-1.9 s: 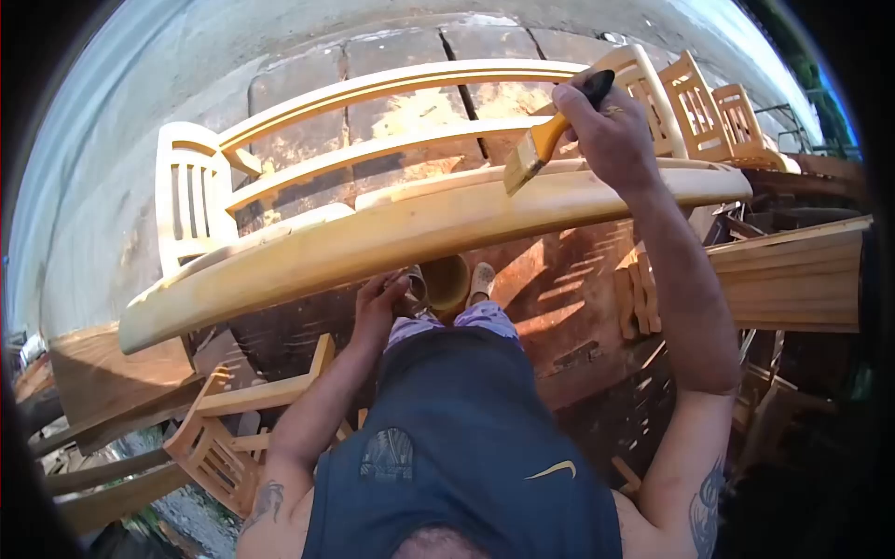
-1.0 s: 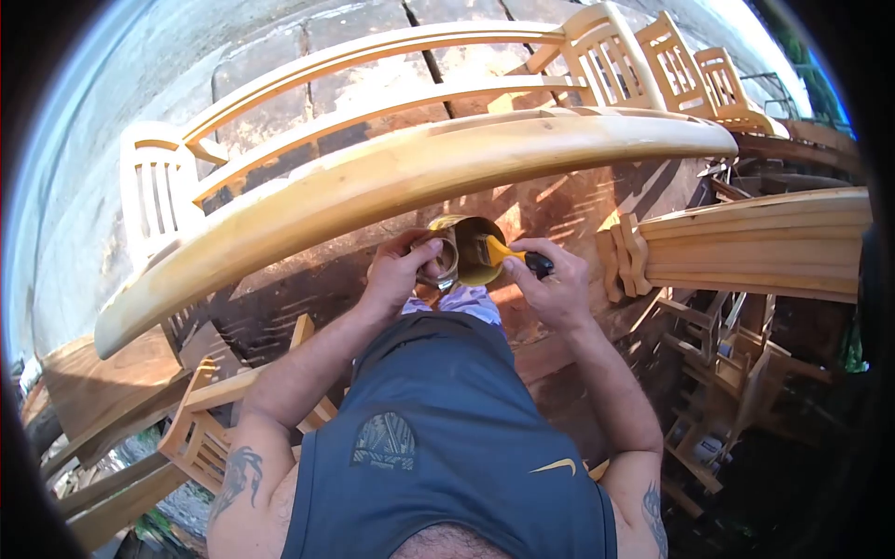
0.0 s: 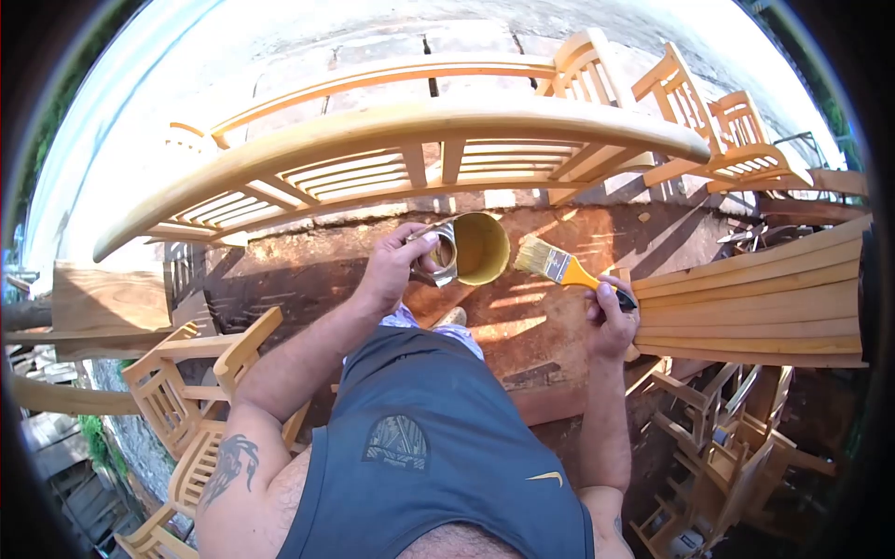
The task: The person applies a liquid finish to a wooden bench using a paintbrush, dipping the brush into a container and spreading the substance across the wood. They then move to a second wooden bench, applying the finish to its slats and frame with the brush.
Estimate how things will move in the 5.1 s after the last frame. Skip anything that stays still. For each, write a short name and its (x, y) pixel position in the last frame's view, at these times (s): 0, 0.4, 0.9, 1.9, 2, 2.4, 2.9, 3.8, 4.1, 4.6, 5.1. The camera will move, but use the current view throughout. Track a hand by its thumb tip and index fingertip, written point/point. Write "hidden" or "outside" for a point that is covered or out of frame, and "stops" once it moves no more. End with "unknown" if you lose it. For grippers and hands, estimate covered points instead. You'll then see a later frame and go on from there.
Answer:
yellow paintbrush with black tip: (573, 273) (610, 216) (540, 65) (513, 64) (553, 58) (384, 50) (454, 53) (500, 62) (452, 37) (552, 51) (643, 84)
handled cup of wood finish: (473, 249) (455, 238) (404, 220) (388, 206) (387, 205) (389, 203) (386, 206) (390, 200) (393, 204) (400, 204) (405, 201)
left hand: (429, 238)/(437, 236) (417, 230)/(423, 228) (374, 216)/(380, 214) (362, 202)/(366, 202) (360, 201)/(363, 202) (362, 197)/(365, 199) (357, 200)/(362, 198) (359, 191)/(363, 196) (363, 194)/(368, 197) (370, 196)/(375, 198) (373, 195)/(379, 196)
right hand: (607, 285)/(603, 276) (654, 247)/(640, 232) (586, 44)/(573, 48) (521, 32)/(526, 42) (551, 24)/(563, 35) (375, 22)/(395, 31) (456, 19)/(470, 30) (513, 39)/(518, 45) (475, 25)/(478, 28) (543, 51)/(546, 50) (641, 58)/(648, 67)

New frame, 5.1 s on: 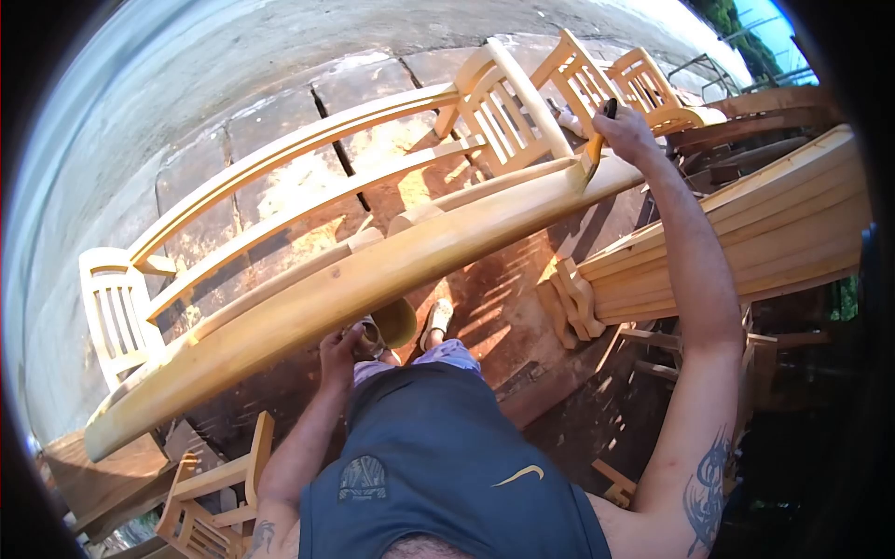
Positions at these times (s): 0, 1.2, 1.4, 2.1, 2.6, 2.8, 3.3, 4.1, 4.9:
yellow paintbrush with black tip: (593, 148) (569, 131) (549, 153) (632, 134) (608, 143) (635, 135) (634, 141) (676, 143) (463, 305)
handled cup of wood finish: (389, 324) (392, 321) (396, 319) (405, 313) (426, 307) (426, 308) (437, 302) (439, 305) (454, 306)
left hand: (357, 329)/(361, 327) (358, 320)/(360, 322) (362, 321)/(363, 319) (371, 313)/(375, 316) (397, 309)/(399, 306) (397, 310)/(400, 307) (407, 305)/(410, 302) (409, 307)/(412, 306) (424, 304)/(426, 299)
right hand: (590, 122)/(594, 125) (558, 101)/(579, 115) (544, 122)/(565, 144) (624, 116)/(641, 119) (614, 117)/(624, 133) (635, 115)/(649, 120) (634, 124)/(647, 127) (673, 129)/(678, 130) (469, 318)/(470, 305)

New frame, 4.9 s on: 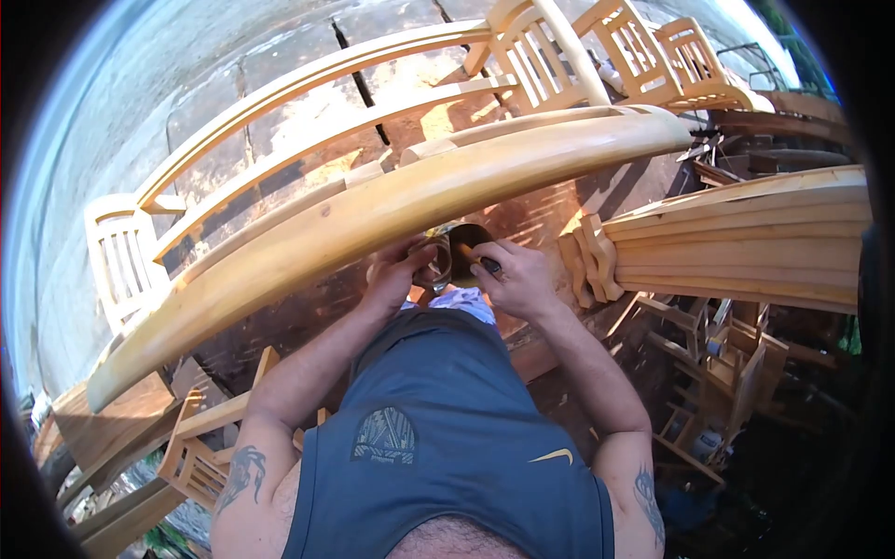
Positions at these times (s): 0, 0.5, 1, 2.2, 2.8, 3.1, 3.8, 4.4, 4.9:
yellow paintbrush with black tip: (473, 254) (516, 259) (550, 251) (718, 153) (713, 143) (725, 127) (688, 102) (701, 201) (722, 196)
handled cup of wood finish: (463, 254) (450, 253) (438, 251) (448, 240) (457, 234) (462, 231) stops
left hand: (430, 249)/(432, 243) (414, 251)/(417, 242) (390, 246)/(395, 249) (408, 239)/(412, 238) (420, 232)/(421, 234) (423, 228)/(425, 233) (425, 232)/(429, 244) (425, 229)/(429, 237) (429, 231)/(430, 233)
right hand: (477, 270)/(480, 255) (540, 265)/(543, 255) (587, 259)/(584, 248) (738, 154)/(733, 153) (732, 144)/(728, 145) (741, 131)/(737, 131) (709, 104)/(707, 103) (718, 216)/(716, 210) (737, 205)/(733, 202)

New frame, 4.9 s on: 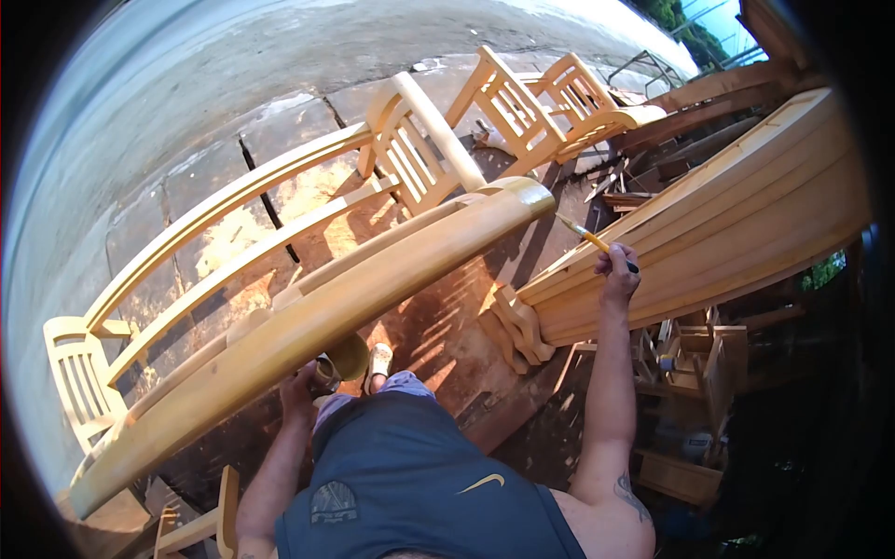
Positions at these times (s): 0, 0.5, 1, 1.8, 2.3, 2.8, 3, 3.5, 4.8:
yellow paintbrush with black tip: (597, 243) (556, 172) (431, 208) (439, 206) (527, 177) (434, 195) (531, 173) (388, 256) (530, 242)
handled cup of wood finish: (343, 359) (337, 364) (329, 371) (327, 373) (331, 372) (336, 368) stops
left hand: (311, 363)/(313, 364) (306, 369)/(311, 370) (299, 377)/(306, 376) (298, 379)/(303, 378) (301, 378)/(304, 378) (308, 375)/(314, 372) stops
right hand: (615, 245)/(612, 244) (549, 159)/(570, 159) (430, 163)/(457, 191) (413, 207)/(441, 203) (523, 140)/(540, 151) (434, 143)/(457, 176) (530, 137)/(550, 153) (399, 214)/(413, 225) (535, 253)/(545, 249)

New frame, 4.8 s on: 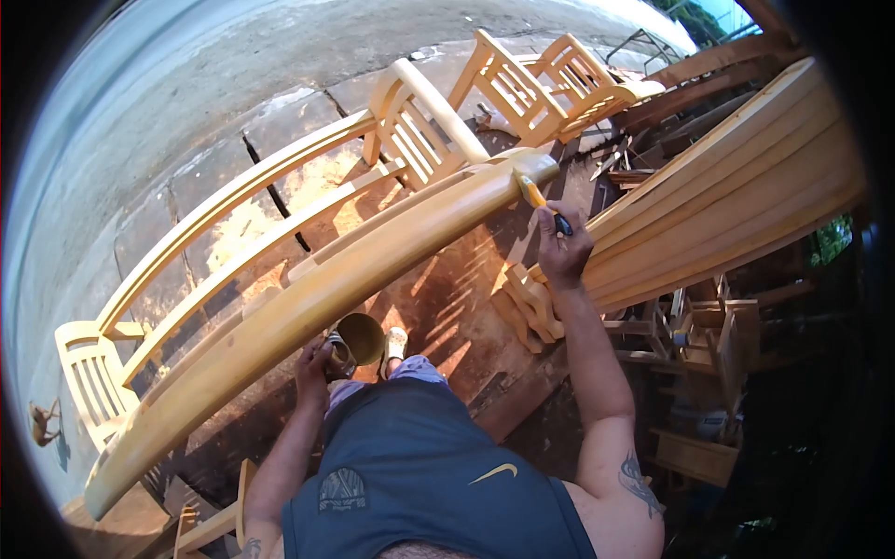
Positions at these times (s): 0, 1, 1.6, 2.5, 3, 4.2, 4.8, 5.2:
yellow paintbrush with black tip: (537, 200) (572, 198) (555, 209) (455, 233) (330, 348) (424, 217) (214, 312) (250, 253)
handled cup of wood finish: (355, 341) (355, 337) (353, 339) (338, 351) (334, 354) (327, 357) (320, 362) (320, 363)
left hand: (329, 346)/(332, 345) (327, 342)/(332, 345) (325, 345)/(329, 344) (307, 355)/(313, 353) (304, 356)/(310, 356) (298, 358)/(303, 358) (293, 366)/(297, 361) (292, 367)/(297, 363)
right hand: (543, 210)/(552, 206) (592, 205)/(589, 204) (570, 220)/(566, 218) (477, 217)/(478, 220) (353, 365)/(357, 346) (429, 187)/(439, 190) (199, 277)/(225, 282) (236, 209)/(273, 221)

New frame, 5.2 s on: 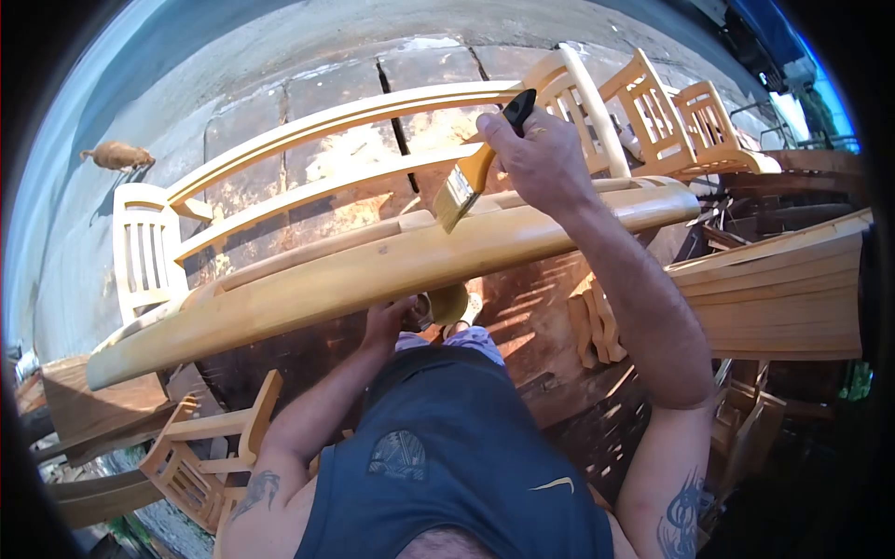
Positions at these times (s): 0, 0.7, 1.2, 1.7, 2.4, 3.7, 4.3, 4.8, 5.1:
yellow paintbrush with black tip: (475, 168) (487, 162) (540, 188) (526, 185) (430, 182) (650, 199) (569, 176) (596, 186) (664, 176)
handled cup of wood finish: (442, 305) (435, 303) (439, 302) (425, 308) (414, 311) (426, 302) (450, 297) (469, 293) (482, 290)
left hand: (411, 298)/(415, 296) (401, 297)/(404, 299) (406, 294)/(408, 302) (395, 299)/(400, 302) (384, 305)/(390, 304) (392, 299)/(393, 303) (419, 290)/(421, 291) (441, 289)/(445, 290) (454, 285)/(456, 289)
right hand: (489, 119)/(510, 149) (483, 123)/(499, 136) (530, 169)/(539, 169) (515, 162)/(528, 164) (415, 150)/(440, 156) (665, 176)/(663, 183) (575, 142)/(580, 155) (577, 158)/(588, 158) (672, 151)/(673, 161)

